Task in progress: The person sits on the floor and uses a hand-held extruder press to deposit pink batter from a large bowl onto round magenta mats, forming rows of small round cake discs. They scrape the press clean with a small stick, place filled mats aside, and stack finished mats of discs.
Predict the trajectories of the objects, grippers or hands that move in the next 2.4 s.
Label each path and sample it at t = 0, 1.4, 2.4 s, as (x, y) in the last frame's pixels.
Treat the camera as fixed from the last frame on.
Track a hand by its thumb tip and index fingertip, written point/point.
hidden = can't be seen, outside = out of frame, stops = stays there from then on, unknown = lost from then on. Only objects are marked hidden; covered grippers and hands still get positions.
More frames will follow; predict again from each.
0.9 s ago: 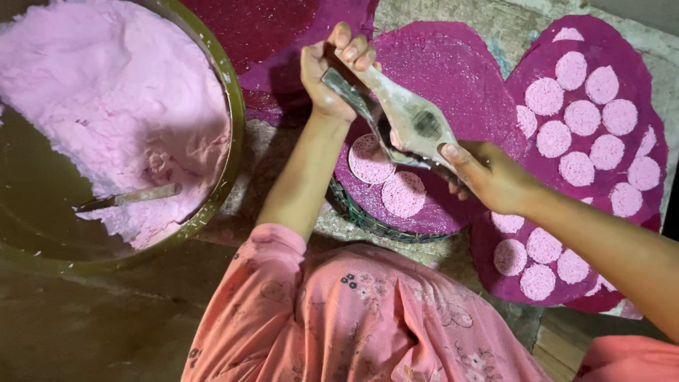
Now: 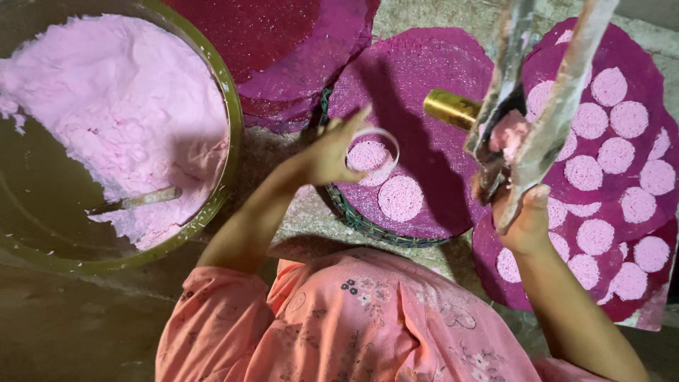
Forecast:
metal hand-held extruder press: (520, 125) (401, 75) (390, 65)
small white ring mold: (372, 155) (373, 113) (373, 113)
left hand: (368, 182)/(367, 100) (299, 3)/(329, 26) outside/(323, 13)
right hand: (550, 194)/(498, 159) (436, 93)/(448, 107) (421, 79)/(428, 83)

